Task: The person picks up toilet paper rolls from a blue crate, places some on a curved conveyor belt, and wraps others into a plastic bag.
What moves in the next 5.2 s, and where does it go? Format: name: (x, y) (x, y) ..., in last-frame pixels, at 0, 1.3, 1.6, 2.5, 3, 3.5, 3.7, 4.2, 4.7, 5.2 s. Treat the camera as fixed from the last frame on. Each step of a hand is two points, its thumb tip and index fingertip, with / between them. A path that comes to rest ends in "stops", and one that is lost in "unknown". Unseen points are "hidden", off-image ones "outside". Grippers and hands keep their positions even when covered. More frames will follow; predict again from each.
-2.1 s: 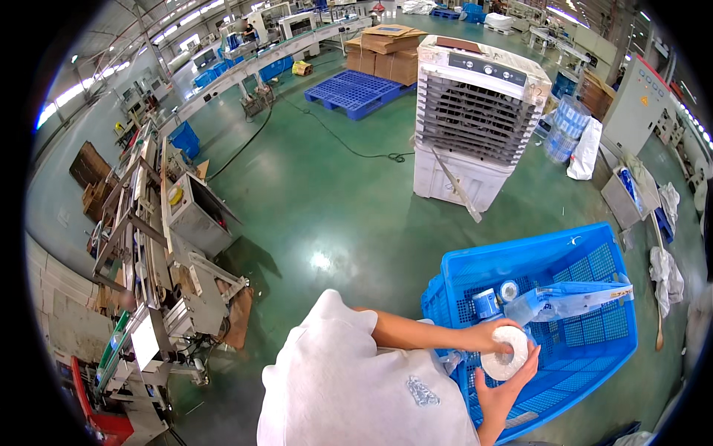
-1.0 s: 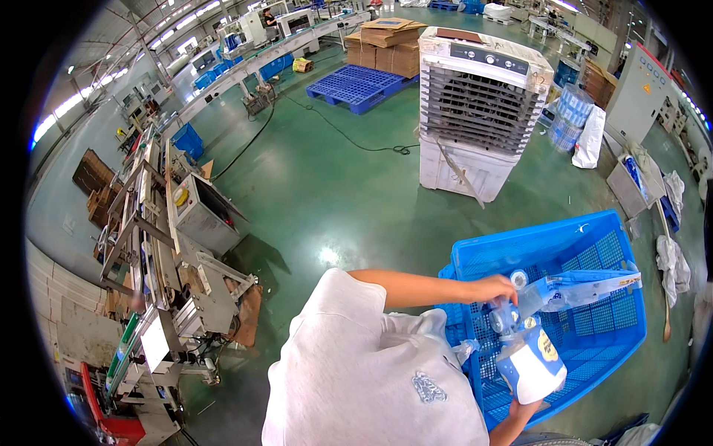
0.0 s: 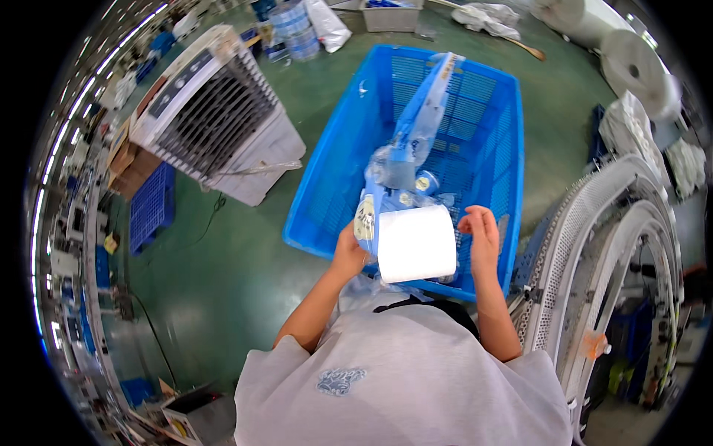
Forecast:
toilet paper roll: (417, 243) (551, 327) (559, 337) (614, 426) (614, 426) (614, 426) (614, 426) (614, 426) hidden hidden
toilet paper roll: hidden (443, 268) (443, 268) (457, 258) (434, 261) (475, 239) (453, 242) (464, 260) (489, 277) (548, 252)
crumpled blue plastic wrappers: (368, 221) (386, 224) (412, 268) (432, 258) (419, 240) (406, 222) (418, 272) (426, 289) (450, 308) (433, 315)
left hand: (382, 242)/(379, 219) (389, 219)/(396, 212) (425, 259)/(414, 260) (434, 262)/(454, 251) (413, 269)/(420, 268) (390, 209)/(394, 185) (424, 222)/(435, 216) (451, 254)/(447, 246) (449, 308)/(442, 291) (409, 311)/(434, 303)
right hand: (470, 215)/(459, 208) (541, 335)/(538, 322) (536, 338)/(539, 326) (487, 261)/(506, 248) (447, 268)/(460, 243) (490, 250)/(477, 237) (466, 253)/(458, 244) (482, 267)/(497, 245) (490, 278)/(488, 262) (541, 271)/(539, 270)

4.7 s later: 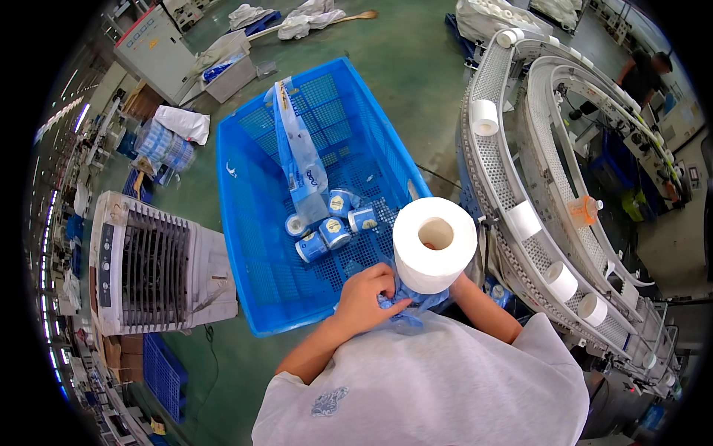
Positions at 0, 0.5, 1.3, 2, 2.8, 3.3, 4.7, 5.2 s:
toilet paper roll: (433, 243) (476, 177) (420, 214) hidden hidden hidden hidden hidden
toilet paper roll: (334, 232) (334, 232) (334, 232) (341, 243) (377, 245) (395, 228) (411, 236) (423, 243)
crumpled blue plastic wrappers: (407, 303) (402, 315) (312, 250) (332, 253) (335, 282) (377, 280) (368, 284) (389, 225)
left hand: (406, 304)/(387, 295) (377, 328)/(395, 306) (310, 244)/(312, 233) (341, 242)/(328, 235) (341, 241)/(344, 231) (381, 247)/(356, 210) (371, 237)/(382, 237) (387, 258)/(388, 231)
right hand: (433, 245)/(421, 233) (481, 197)/(480, 197) (435, 245)/(432, 244) (455, 330)/(453, 328) (389, 266)/(382, 226) (389, 244)/(390, 211) (426, 232)/(422, 214) (440, 226)/(436, 202)

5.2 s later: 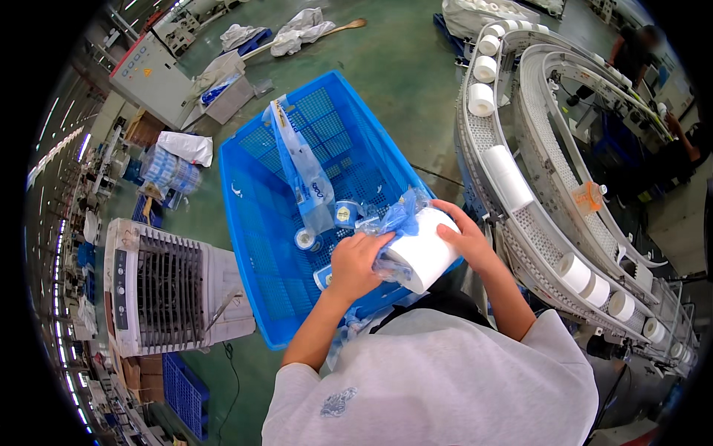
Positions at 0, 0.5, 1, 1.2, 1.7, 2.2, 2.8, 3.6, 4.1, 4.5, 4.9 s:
toilet paper roll: (421, 246) (469, 240) (562, 237) (596, 288) hidden hidden hidden hidden hidden hidden hidden
toilet paper roll: (324, 277) hidden hidden hidden (340, 281) (370, 270) (417, 279) (403, 253) (360, 246) (396, 296) (398, 223)
crumpled blue plastic wrappers: (390, 232) (338, 254) (343, 278) (337, 273) (324, 292) (348, 287) (324, 313) (334, 338) (339, 325) (327, 337) (320, 324)
left hand: (391, 264)/(389, 237) (330, 257)/(325, 247) (329, 263)/(333, 252) (334, 252)/(333, 254) (322, 280)/(315, 279) (354, 272)/(349, 261) (345, 304)/(356, 272) (353, 323)/(352, 290) (331, 297)/(316, 272) (332, 315)/(337, 295) (292, 321)/(302, 321)
right hand: (440, 229)/(435, 205) (499, 222)/(477, 216) (555, 245)/(546, 241) (549, 255)/(548, 256) (532, 305)/(534, 294) (526, 276)/(528, 268) (367, 274)/(362, 257) (350, 258)/(362, 243) (360, 332)/(343, 326) (348, 297)/(330, 279) (397, 181)/(374, 195)

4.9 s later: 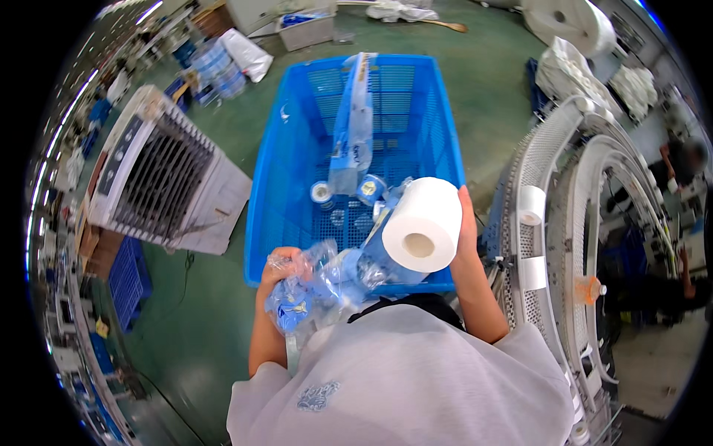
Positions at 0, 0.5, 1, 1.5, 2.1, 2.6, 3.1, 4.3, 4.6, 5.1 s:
toilet paper roll: (423, 224) (477, 249) (509, 268) (547, 251) (534, 276) (529, 252) (455, 224) hidden hidden hidden
toilet paper roll: (387, 213) (387, 213) (387, 213) (387, 213) (387, 213) (387, 213) (387, 213) (403, 227) (381, 284) (390, 323)
crumpled blue plastic wrappers: (317, 284) (374, 319) (388, 317) (387, 315) (378, 251) (358, 244) (300, 263) (372, 236) (335, 243) (332, 295)
left hand: (292, 270)/(299, 273) (375, 325)/(393, 304) (386, 327)/(392, 314) (382, 324)/(381, 312) (361, 243)/(369, 229) (356, 235)/(357, 223) (298, 246)/(303, 230) (386, 223)/(387, 218) (355, 248)/(377, 244) (355, 298)/(374, 289)
right hand: (457, 188)/(430, 189) (483, 238)/(467, 219) (525, 268)/(520, 243) (563, 276)/(566, 266) (545, 284)/(550, 285) (533, 263)/(548, 252) (455, 224)/(466, 215) (480, 318)/(485, 315) (410, 251)/(406, 241) (405, 290)/(394, 288)

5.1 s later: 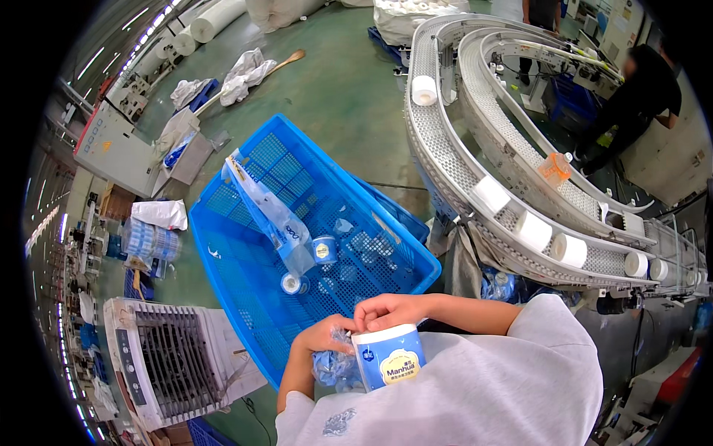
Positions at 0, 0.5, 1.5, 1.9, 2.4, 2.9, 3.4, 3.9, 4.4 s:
toilet paper roll: (389, 356) (388, 360) (395, 353) (337, 305) (353, 337) (372, 323) (400, 299) (449, 235) (517, 233)
crumpled blue plastic wrappers: (335, 366) (328, 367) (327, 361) (324, 351) (328, 364) (340, 343) (365, 343) (381, 303) (474, 303)
left hand: (352, 356)/(363, 337) (351, 358)/(364, 329) (353, 356)/(373, 326) (327, 332)/(321, 306) (348, 348)/(356, 324) (335, 316)/(339, 314) (377, 310)/(365, 309) (365, 297)/(366, 283) (487, 266)/(487, 270)
right hand: (370, 330)/(364, 332) (373, 334)/(371, 327) (367, 332)/(394, 317) (407, 342)/(424, 331) (391, 334)/(357, 325) (412, 303)/(394, 272) (421, 265)/(408, 253) (476, 222)/(454, 219) (509, 247)/(527, 234)

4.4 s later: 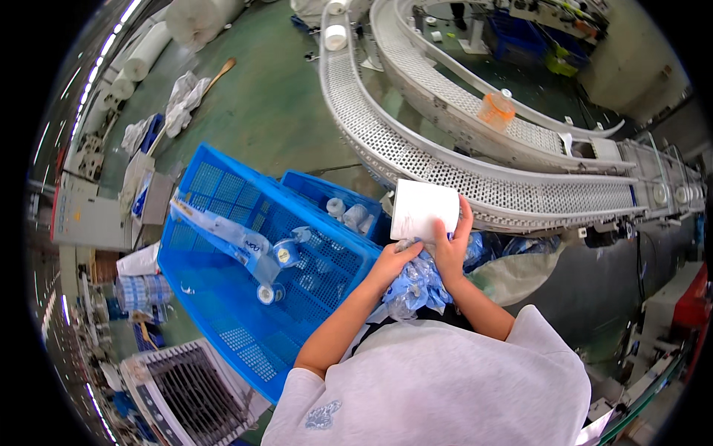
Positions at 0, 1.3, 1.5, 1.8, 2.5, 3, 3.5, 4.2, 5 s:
toilet paper roll: (285, 253) (285, 253) (285, 253) (285, 253) (285, 253) (289, 255) (301, 264) (290, 294) (256, 307)
crumpled blue plastic wrappers: (417, 285) (411, 247) (434, 257) (474, 251) hidden hidden hidden hidden hidden
left hand: (421, 244)/(425, 247) (392, 232)/(393, 225) (416, 254)/(413, 242) (367, 272)/(375, 267) (296, 273)/(299, 278) (294, 258)/(301, 258) (301, 281)/(312, 261) (325, 311)/(277, 288) (271, 323)/(249, 308)
right hand: (437, 220)/(461, 198) (408, 268)/(399, 231) (438, 249)/(430, 245) (454, 243)/(465, 241) (451, 247)/(451, 232) (531, 307)/(536, 300) (329, 271)/(322, 234) (313, 282)/(298, 261) (306, 249)/(293, 219)

